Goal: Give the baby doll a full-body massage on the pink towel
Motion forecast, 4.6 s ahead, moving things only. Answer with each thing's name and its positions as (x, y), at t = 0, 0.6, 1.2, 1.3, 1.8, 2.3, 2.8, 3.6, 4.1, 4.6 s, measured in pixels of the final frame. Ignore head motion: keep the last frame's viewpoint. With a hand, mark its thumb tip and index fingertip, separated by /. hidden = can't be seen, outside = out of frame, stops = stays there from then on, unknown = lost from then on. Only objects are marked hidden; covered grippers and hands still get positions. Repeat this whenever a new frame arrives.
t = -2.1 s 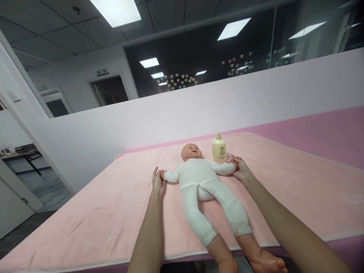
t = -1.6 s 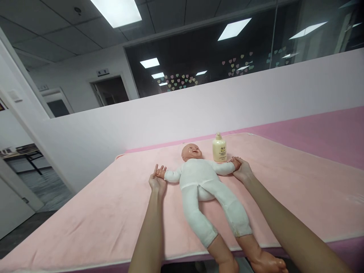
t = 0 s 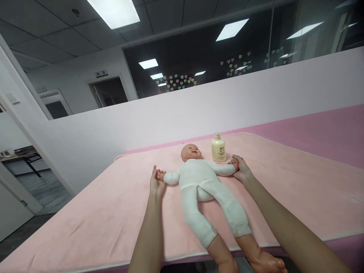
left hand: (157, 169)/(156, 166) (161, 171)/(156, 167) (160, 172)/(152, 172) (160, 172)/(154, 170) (161, 169)/(158, 166) (161, 170)/(156, 168) (161, 171)/(157, 169) (156, 175)/(146, 173) (153, 177)/(144, 172) (188, 174)/(191, 169)

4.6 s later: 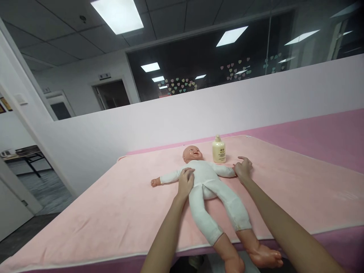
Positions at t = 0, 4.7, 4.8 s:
baby doll with white cloth body: (202, 178) (196, 185) (195, 184)
left hand: (190, 174)/(193, 169) (185, 167)/(178, 160) (178, 167)/(173, 164)
right hand: (239, 166)/(239, 159) (191, 155)/(198, 153) (191, 157)/(199, 155)

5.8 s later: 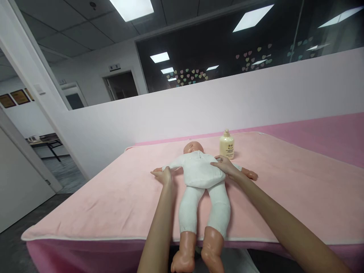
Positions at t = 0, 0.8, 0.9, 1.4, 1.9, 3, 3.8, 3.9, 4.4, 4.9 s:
left hand: (168, 168)/(157, 167) (190, 167)/(191, 163) (190, 166)/(192, 163) (198, 177)/(200, 173) (192, 164)/(195, 164) (193, 163)/(191, 157) (190, 161)/(190, 159) (189, 162)/(189, 159) (190, 165)/(191, 162) (191, 165)/(192, 162)

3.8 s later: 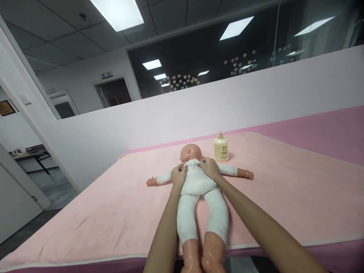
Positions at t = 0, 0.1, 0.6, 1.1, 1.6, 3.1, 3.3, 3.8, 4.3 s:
left hand: (186, 166)/(186, 163) (185, 167)/(185, 164) (187, 170)/(187, 167) (187, 170)/(188, 167) (187, 170)/(188, 167) (195, 188)/(197, 175) (197, 185)/(196, 178) stops
right hand: (199, 164)/(200, 163) (199, 164)/(199, 163) (204, 167)/(201, 164) (204, 168)/(200, 167) (204, 168)/(200, 167) (204, 180)/(199, 175) (204, 173)/(199, 169) (204, 168)/(203, 163) (204, 169)/(203, 164)

